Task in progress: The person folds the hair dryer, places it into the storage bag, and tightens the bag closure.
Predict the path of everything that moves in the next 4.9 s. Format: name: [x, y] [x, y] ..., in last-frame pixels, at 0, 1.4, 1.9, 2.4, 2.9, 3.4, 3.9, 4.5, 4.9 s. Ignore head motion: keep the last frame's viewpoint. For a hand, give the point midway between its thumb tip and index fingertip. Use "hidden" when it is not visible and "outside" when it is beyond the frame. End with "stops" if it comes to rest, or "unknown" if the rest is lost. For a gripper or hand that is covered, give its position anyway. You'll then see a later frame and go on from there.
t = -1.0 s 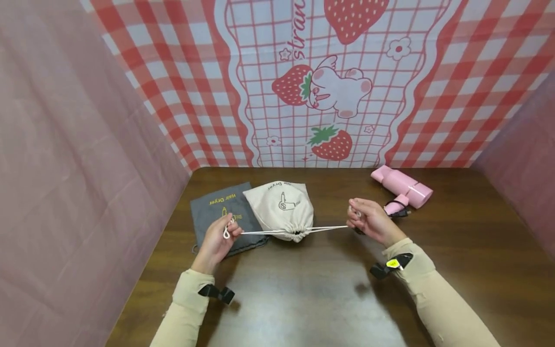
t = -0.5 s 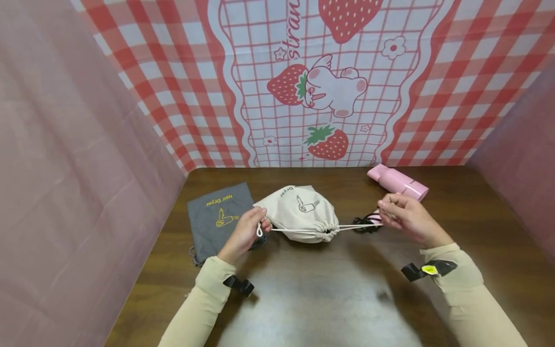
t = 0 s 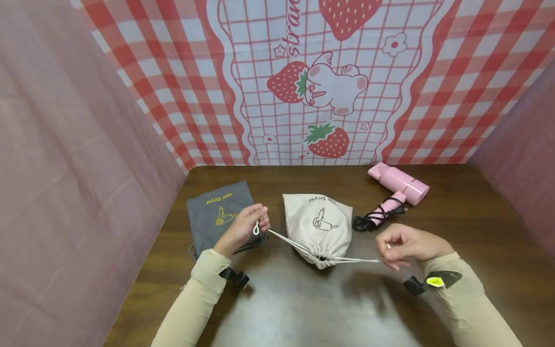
cream drawstring bag: [318, 227] [317, 189] stops
left hand: [270, 214] [267, 199] [273, 194] [274, 194] [281, 189] [297, 178] [332, 176] [371, 195] [385, 205]
right hand: [391, 254] [370, 181] [368, 178] [371, 177] [381, 180] [398, 184] [413, 193] [406, 203] [397, 204]

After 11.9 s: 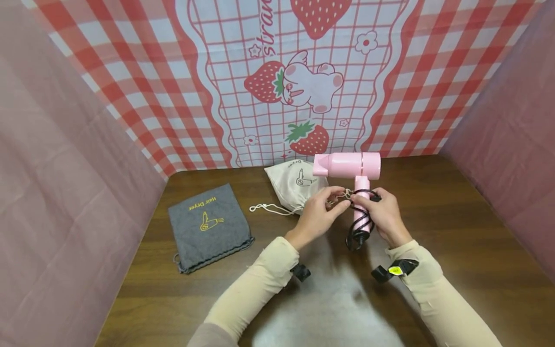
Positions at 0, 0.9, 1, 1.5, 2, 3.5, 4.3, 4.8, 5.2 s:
pink folding hair dryer with black cord: [358, 176] [336, 194] [334, 196] [316, 214] [307, 224] [296, 229] [300, 228] [300, 227] [305, 227]
left hand: [351, 196] [316, 177] [314, 177] [314, 185] [321, 201] [302, 203] [305, 202] [302, 200] [303, 198]
right hand: [362, 197] [350, 219] [348, 222] [339, 236] [336, 244] [338, 247] [340, 243] [337, 241] [336, 237]

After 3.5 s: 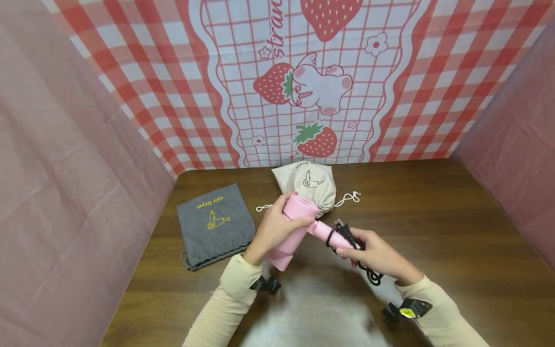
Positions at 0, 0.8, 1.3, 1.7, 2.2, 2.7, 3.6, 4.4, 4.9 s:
pink folding hair dryer with black cord: [303, 229] [306, 229] [306, 228] [311, 228] [314, 229] [314, 229] [314, 229] [321, 235] [321, 235]
right hand: [344, 249] [346, 245] [343, 243] [343, 239] [343, 237] [342, 236] stops

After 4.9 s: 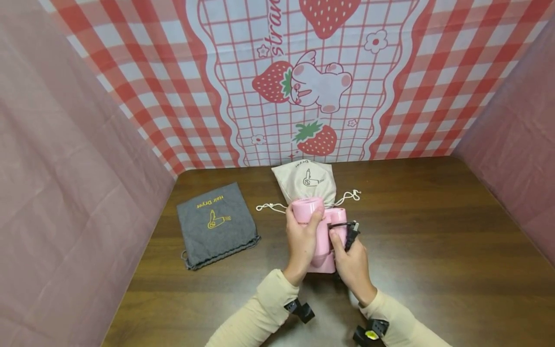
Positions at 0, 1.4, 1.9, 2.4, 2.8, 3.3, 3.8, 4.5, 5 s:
pink folding hair dryer with black cord: [321, 234] [314, 234] [311, 233] [307, 231] [305, 232] [306, 234] [307, 234] [310, 234] [312, 234]
left hand: [314, 203] [303, 206] [299, 206] [296, 205] [294, 206] [292, 210] [281, 208] [254, 216] [238, 227]
right hand: [339, 234] [330, 230] [327, 226] [326, 227] [324, 226] [323, 227] [323, 226] [329, 227] [332, 226]

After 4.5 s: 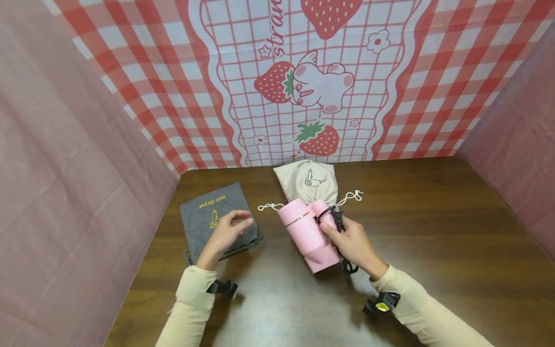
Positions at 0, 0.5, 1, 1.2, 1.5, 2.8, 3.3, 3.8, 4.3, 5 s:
pink folding hair dryer with black cord: [311, 234] [314, 234] [317, 232] [317, 232] [318, 229] [313, 231] [309, 240] [304, 249] [304, 255] [303, 258]
dark gray drawstring bag: [218, 223] [218, 223] [218, 223] [219, 222] [220, 221] [229, 230] [240, 234] [245, 237] [252, 238] [254, 240]
left hand: [256, 216] [240, 227] [241, 243] [242, 244] [241, 243] [256, 224] [265, 219] [275, 216] [286, 219] [294, 219]
right hand: [331, 227] [334, 227] [335, 226] [336, 225] [338, 223] [333, 225] [327, 232] [321, 239] [316, 242] [312, 245]

